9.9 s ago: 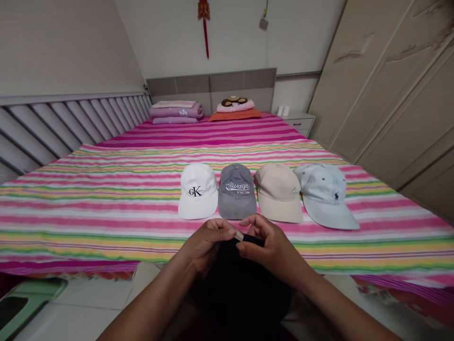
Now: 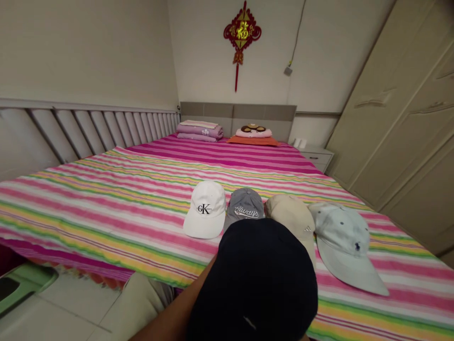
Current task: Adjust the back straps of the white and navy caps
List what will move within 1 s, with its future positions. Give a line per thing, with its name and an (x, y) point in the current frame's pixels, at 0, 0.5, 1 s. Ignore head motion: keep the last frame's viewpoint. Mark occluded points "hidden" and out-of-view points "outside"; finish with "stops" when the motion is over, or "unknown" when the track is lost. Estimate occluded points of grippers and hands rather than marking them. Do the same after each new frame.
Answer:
navy baseball cap: hidden (262, 280) (219, 249)

